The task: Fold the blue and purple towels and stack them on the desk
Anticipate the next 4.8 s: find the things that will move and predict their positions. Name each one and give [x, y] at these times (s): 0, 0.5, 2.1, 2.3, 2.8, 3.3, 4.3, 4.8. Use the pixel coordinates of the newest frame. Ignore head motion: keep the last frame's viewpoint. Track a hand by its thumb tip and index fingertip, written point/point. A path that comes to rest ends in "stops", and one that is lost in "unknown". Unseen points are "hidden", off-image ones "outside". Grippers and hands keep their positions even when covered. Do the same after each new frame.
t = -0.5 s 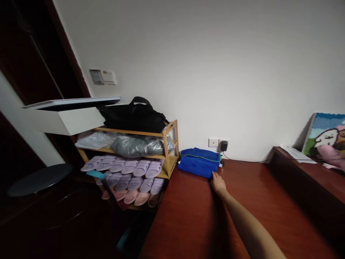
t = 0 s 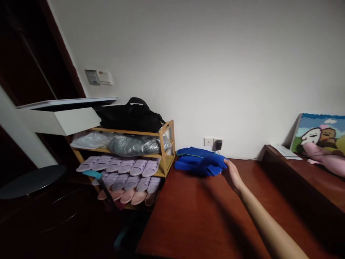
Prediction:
blue towel with white tag: [211, 165] [238, 232] [234, 207] [236, 210] [235, 209] [235, 213] outside [257, 255]
right hand: [223, 161]/[218, 163] outside/[251, 253] [258, 235]/[254, 223] [261, 240]/[253, 223] [269, 227]/[262, 216] [255, 230]/[255, 223] outside outside

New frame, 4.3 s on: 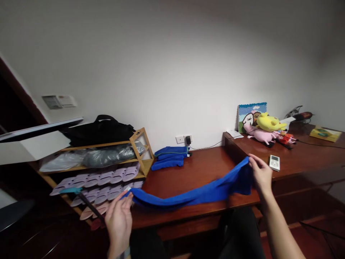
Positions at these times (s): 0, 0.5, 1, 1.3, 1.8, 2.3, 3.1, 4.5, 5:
blue towel with white tag: [193, 196] [192, 197] [187, 163] [191, 182] [192, 188] stops
left hand: [127, 196]/[126, 194] [135, 177]/[135, 175] [136, 171]/[136, 171] [147, 208]/[152, 201] [146, 221]/[151, 219] [150, 198]/[154, 197] [160, 184]/[159, 179] stops
right hand: [250, 158]/[249, 155] [248, 154]/[247, 153] [241, 153]/[241, 152] [242, 189]/[241, 188] [250, 202]/[246, 202] [226, 185]/[224, 183] [186, 181]/[185, 175] [227, 173]/[227, 167] [172, 183]/[173, 175]

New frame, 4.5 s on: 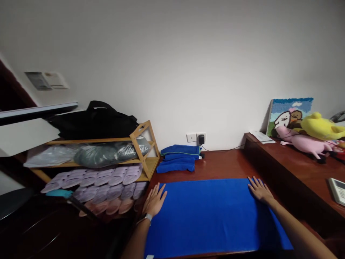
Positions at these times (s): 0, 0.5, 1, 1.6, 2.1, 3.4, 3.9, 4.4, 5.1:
left hand: [166, 192]/[164, 184] [166, 192]/[164, 184] [165, 191]/[165, 184] [165, 191]/[164, 183] [165, 191]/[164, 183] [163, 191]/[161, 182] [166, 220]/[166, 205] stops
right hand: [250, 186]/[249, 178] [183, 194]/[183, 183] [228, 187]/[229, 178] [251, 183]/[252, 175] [192, 191]/[193, 180] [226, 187]/[226, 178] [172, 218]/[175, 204] [250, 212]/[252, 199] [266, 211]/[269, 201]

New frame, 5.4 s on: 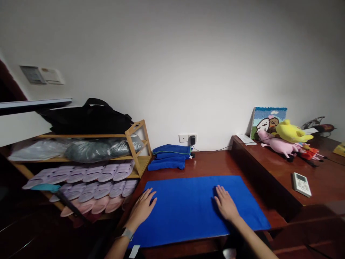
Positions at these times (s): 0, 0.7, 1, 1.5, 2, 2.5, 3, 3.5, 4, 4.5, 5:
left hand: [155, 198]/[156, 192] [158, 187]/[156, 181] stops
right hand: [216, 197]/[217, 188] [214, 184]/[215, 177] [236, 180]/[239, 174] [224, 176]/[228, 170] [171, 191]/[175, 182] [227, 180]/[232, 175] [232, 180]/[238, 175] [176, 191]/[179, 182] [204, 185]/[207, 177] [235, 182]/[239, 176] [227, 179]/[229, 173]

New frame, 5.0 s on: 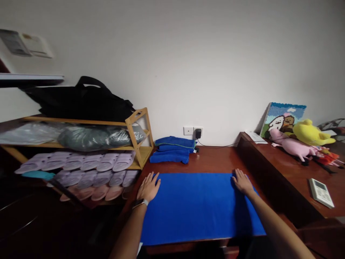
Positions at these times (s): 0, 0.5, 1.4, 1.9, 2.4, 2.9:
left hand: [159, 180]/[157, 173] [159, 181]/[158, 174] [157, 179]/[155, 172] [234, 213]/[236, 211] [286, 237]/[285, 227] [259, 224]/[265, 223]
right hand: [232, 177]/[234, 170] [177, 188]/[179, 177] [242, 180]/[244, 174] [245, 177]/[242, 174] [243, 174]/[241, 173] [247, 175]/[243, 174]

